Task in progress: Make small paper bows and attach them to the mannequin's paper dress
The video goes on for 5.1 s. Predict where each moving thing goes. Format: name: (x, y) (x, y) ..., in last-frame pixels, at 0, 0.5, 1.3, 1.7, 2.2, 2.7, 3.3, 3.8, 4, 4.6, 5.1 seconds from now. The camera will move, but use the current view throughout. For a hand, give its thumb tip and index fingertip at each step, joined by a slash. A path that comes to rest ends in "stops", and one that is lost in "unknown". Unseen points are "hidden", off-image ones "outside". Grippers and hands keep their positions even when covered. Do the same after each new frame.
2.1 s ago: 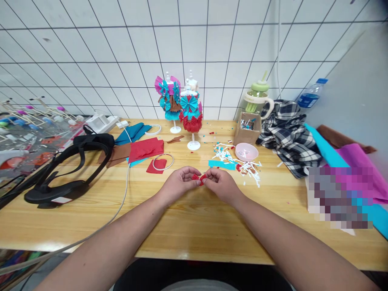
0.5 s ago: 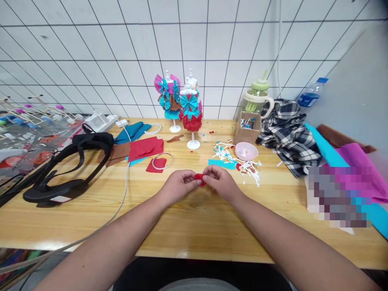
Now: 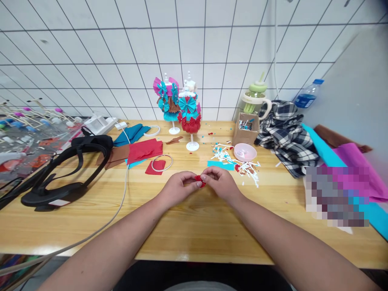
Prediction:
left hand: (204, 184)/(203, 183) (200, 176)/(201, 179) (201, 181)/(199, 183) (187, 176)/(192, 176) (160, 170)/(162, 170) (183, 172)/(181, 171) (192, 175)/(191, 170) (198, 185)/(194, 185) (198, 181)/(197, 183) stops
right hand: (201, 176)/(202, 177) (202, 173)/(203, 174) (200, 177)/(200, 177) (208, 182)/(203, 182) (217, 177)/(215, 175) (207, 181)/(204, 176) (206, 179)/(206, 180) (202, 181)/(202, 179) (201, 183)/(201, 180) (199, 186)/(203, 175) (196, 182)/(198, 178)

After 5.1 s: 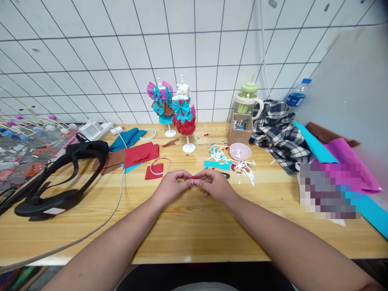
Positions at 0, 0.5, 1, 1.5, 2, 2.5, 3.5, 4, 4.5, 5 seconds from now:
small red paper bow: (192, 180) (193, 179) (194, 178) (197, 180) (197, 185) stops
thin white tape roll: (161, 167) (161, 167) (161, 167) (161, 167) (161, 167) (160, 165) (189, 173) (187, 173) (186, 176) (187, 179)
left hand: (197, 181)/(194, 182) (194, 177)/(192, 178) (195, 179)/(194, 179) (197, 182)/(197, 178) (177, 172)/(179, 169) (160, 172)/(160, 173) (197, 186)/(201, 186) (196, 185)/(202, 184) (194, 187)/(201, 190) (199, 199)/(204, 190)
right hand: (193, 183)/(195, 180) (195, 180)/(198, 180) (194, 181)/(198, 181) (198, 178)/(199, 180) (200, 181)/(201, 182) (206, 176)/(204, 173) (202, 178)/(200, 166) (198, 181)/(197, 177) (201, 182)/(197, 168) (199, 185)/(193, 176)

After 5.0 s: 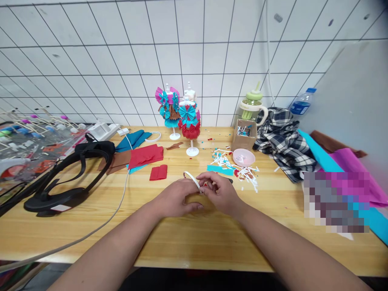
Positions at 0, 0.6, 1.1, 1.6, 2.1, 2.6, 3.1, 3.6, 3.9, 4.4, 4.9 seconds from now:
thin white tape roll: (192, 182) (192, 182) (192, 180) (193, 178) (167, 167) (163, 167) stops
left hand: (202, 203)/(207, 194) (200, 195)/(195, 201) (198, 189)/(199, 194) (190, 180)/(185, 191) (178, 168)/(176, 167) (199, 186)/(198, 190) (195, 177)/(202, 176) (200, 182)/(202, 182) (197, 180)/(198, 183) (193, 181)/(198, 183) (195, 182)/(198, 186)
right hand: (203, 189)/(197, 180) (203, 191)/(203, 189) (205, 182)/(203, 182) (204, 186)/(202, 189) (207, 180)/(206, 183) (204, 184)/(203, 187) (204, 179)/(201, 177) (204, 179)/(201, 181) (202, 181)/(197, 182) stops

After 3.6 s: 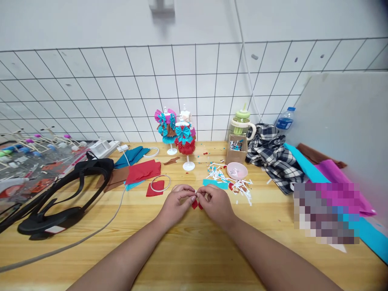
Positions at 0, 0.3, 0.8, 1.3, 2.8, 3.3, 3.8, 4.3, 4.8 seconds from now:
left hand: (196, 197)/(198, 197) (193, 195)/(194, 198) (189, 196)/(194, 198) (191, 197)/(194, 201) (191, 198)/(195, 199) (193, 198)/(197, 199) (193, 198)/(197, 196) (189, 194)/(192, 188) (193, 198)/(192, 199)
right hand: (199, 194)/(197, 196) (198, 195)/(193, 197) (196, 198)/(190, 199) (197, 198)/(193, 200) (212, 185)/(206, 179) (198, 197)/(197, 195) (199, 196)/(198, 198) (205, 203)/(200, 177) (205, 203)/(199, 179)

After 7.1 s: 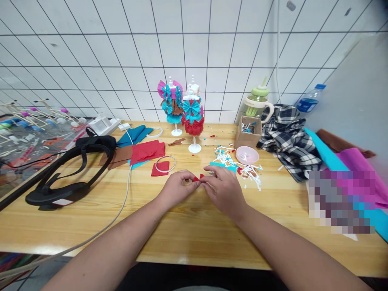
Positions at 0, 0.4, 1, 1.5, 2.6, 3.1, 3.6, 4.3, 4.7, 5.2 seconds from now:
small red paper bow: (199, 179) (199, 179) (201, 179) (202, 175) (204, 173) (202, 173) (200, 147) (193, 141) stops
mini mannequin in red dress with teal bow: (193, 116) (193, 116) (193, 116) (193, 116) (193, 116) (190, 123) (189, 123) (187, 110) stops
left hand: (200, 182)/(198, 185) (200, 182)/(198, 185) (199, 178)/(199, 184) (197, 179)/(199, 172) (191, 156)/(187, 148) (194, 147)/(194, 152) (194, 156)/(189, 151) (191, 146)/(190, 145) (193, 145)/(193, 143) (196, 143)/(195, 142)
right hand: (205, 183)/(201, 182) (205, 181)/(207, 163) (210, 176)/(209, 163) (206, 174)/(205, 175) (208, 172)/(207, 174) (207, 174)/(205, 176) (203, 141)/(203, 145) (198, 141)/(199, 142) stops

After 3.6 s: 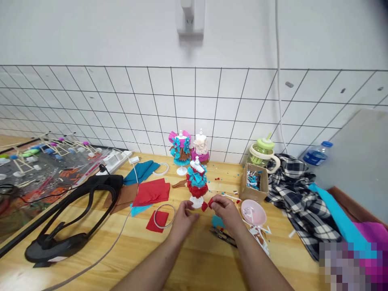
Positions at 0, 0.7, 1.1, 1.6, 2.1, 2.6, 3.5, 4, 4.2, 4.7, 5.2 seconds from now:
small red paper bow: (207, 206) (199, 196) (200, 195) (200, 194) (200, 193) (199, 191) hidden hidden hidden hidden hidden
thin white tape roll: (164, 216) (164, 216) (164, 216) (164, 216) (164, 216) (164, 216) (164, 216) (161, 215) (162, 214) (168, 210) (175, 210)
mini mannequin in red dress with teal bow: (197, 182) (197, 179) (198, 178) (198, 178) (198, 177) (196, 181) (202, 173) stops
small red paper square: (158, 221) (158, 221) (158, 221) (158, 221) (158, 221) (158, 221) (158, 221) (158, 221) (158, 221) (182, 235) (206, 235)
left hand: (199, 209)/(195, 200) (197, 204)/(196, 200) (200, 203)/(199, 199) (203, 201)/(201, 196) (202, 201)/(199, 195) (194, 203)/(194, 194) (198, 196)/(195, 189) (158, 228)/(160, 227) (163, 224)/(160, 226) (169, 219)/(168, 219) (200, 242)/(201, 235)
right hand: (210, 202)/(209, 203) (205, 198)/(205, 197) (205, 197)/(204, 197) (204, 198)/(205, 201) (206, 197)/(206, 197) (218, 221)/(216, 218) (213, 256)/(207, 256) (208, 264)/(202, 264) (208, 265)/(203, 266) (187, 236)/(186, 233) (209, 221)/(206, 225)

